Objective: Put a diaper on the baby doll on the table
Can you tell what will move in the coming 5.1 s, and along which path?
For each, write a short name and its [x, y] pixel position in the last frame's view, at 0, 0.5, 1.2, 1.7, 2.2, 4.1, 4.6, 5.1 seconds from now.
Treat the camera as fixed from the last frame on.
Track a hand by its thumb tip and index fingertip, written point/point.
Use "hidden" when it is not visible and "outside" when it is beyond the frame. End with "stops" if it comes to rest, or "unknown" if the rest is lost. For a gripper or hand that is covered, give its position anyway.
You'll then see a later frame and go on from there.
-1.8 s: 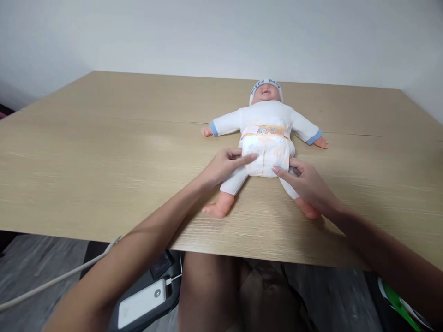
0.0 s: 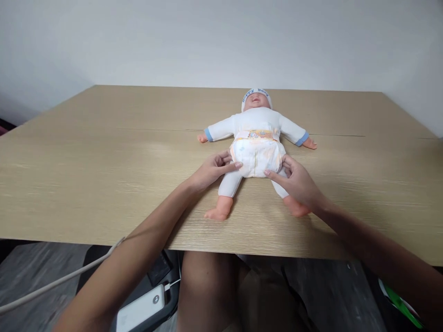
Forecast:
baby doll in white outfit: [257, 134] [259, 133] [258, 133] [258, 132] [258, 134] outside outside outside
white printed diaper: [257, 155] [258, 154] [260, 153] [260, 153] [259, 154] outside outside outside
left hand: [246, 164]/[248, 157] [236, 154]/[236, 161] [227, 146]/[228, 150] [221, 138]/[216, 148] [227, 139]/[215, 129] unknown
right hand: [265, 171]/[272, 168] [268, 171]/[269, 168] [303, 137]/[300, 157] [299, 148]/[306, 133] [293, 142]/[300, 133] [284, 305]/[271, 283] [280, 299]/[267, 277] [277, 277]/[269, 250]

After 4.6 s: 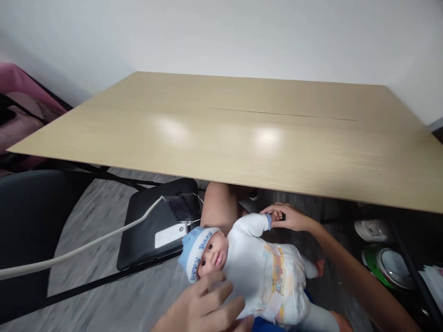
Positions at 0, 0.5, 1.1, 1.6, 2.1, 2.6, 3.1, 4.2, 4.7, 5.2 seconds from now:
baby doll in white outfit: [258, 279] [260, 274] [259, 275] [258, 273] [257, 268] [256, 265] [257, 265] [260, 277] stops
white printed diaper: [284, 284] [285, 278] [284, 279] [285, 278] [284, 269] [283, 266] [285, 266] [289, 291] [296, 303] [298, 305]
left hand: [239, 315]/[242, 327] [271, 238]/[269, 221] [270, 238]/[268, 222] [269, 242]/[268, 227] [272, 244]/[269, 228] [273, 246]/[269, 230] [271, 246]/[269, 230] [278, 277]/[277, 270] [277, 294]/[277, 295] unknown
right hand: [269, 227]/[261, 215] [268, 214]/[264, 201] [267, 217]/[270, 197] [267, 209]/[261, 207] [265, 209]/[258, 206] [263, 216]/[259, 213] [268, 209]/[262, 216] [278, 238]/[275, 243] [272, 262]/[264, 256] [264, 280]/[269, 274]

